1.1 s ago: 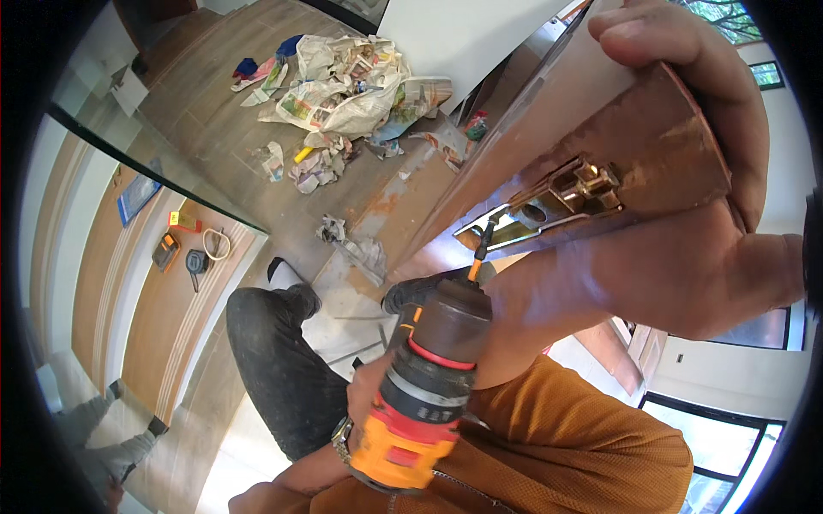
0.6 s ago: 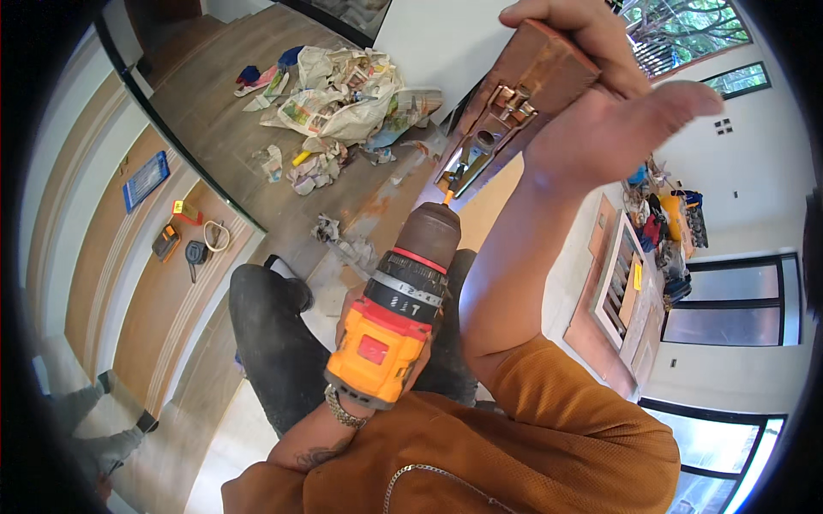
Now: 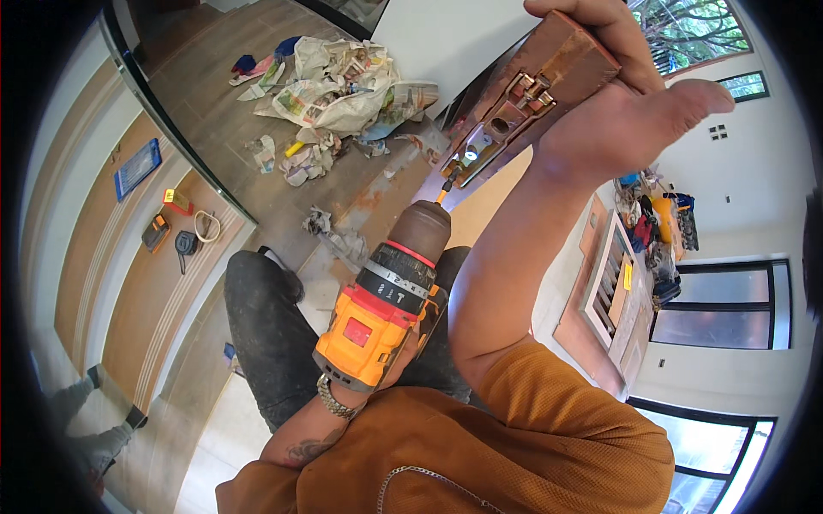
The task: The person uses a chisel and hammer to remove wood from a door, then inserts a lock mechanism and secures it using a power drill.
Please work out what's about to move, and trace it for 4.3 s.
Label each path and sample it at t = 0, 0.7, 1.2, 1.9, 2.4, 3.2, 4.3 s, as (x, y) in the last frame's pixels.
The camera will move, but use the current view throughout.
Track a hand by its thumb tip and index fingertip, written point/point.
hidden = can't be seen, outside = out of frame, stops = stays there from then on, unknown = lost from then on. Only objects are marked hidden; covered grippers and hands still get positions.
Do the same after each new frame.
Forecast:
orange and red cordless drill: (390, 298) (385, 315) (385, 348) (378, 332) (240, 335) (176, 287) (185, 332)
reddish-brown wooden door: (521, 109) (535, 127) (543, 132) (548, 129) (458, 146) (520, 118) (473, 113)
left hand: (413, 337)/(407, 311) (411, 314)/(412, 300) (399, 326)/(382, 315) (388, 336)/(389, 319) (271, 360)/(262, 333) (182, 295)/(169, 284) (245, 178)/(225, 163)
right hand: (736, 143)/outside (751, 102)/(550, 37) (702, 15)/(537, 52) (724, 125)/(521, 37) (601, 77)/(566, 22) (466, 163)/(528, 136) (407, 235)/(398, 233)

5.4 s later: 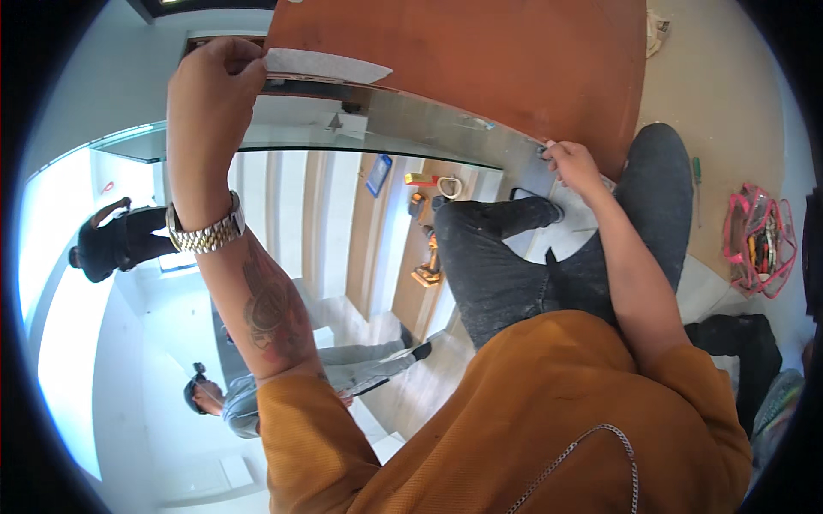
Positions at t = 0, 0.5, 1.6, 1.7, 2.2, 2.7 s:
reddish-brown wooden door: (482, 58) (477, 71) (483, 80) (484, 80) (566, 80) (566, 80)
strip of white masking tape: (327, 66) (328, 67) (345, 65) (349, 63) (351, 64) (353, 42)
left hand: (257, 58)/(249, 59) (259, 64)/(253, 69) (295, 43)/(293, 58) (297, 36)/(296, 50) (315, 36)/(296, 53) (324, 18)/(303, 32)
right hand: (550, 144)/(548, 160) (549, 142)/(546, 162) (545, 142)/(544, 164) (538, 141)/(539, 163) (389, 28)/(381, 35) (376, 37)/(367, 45)

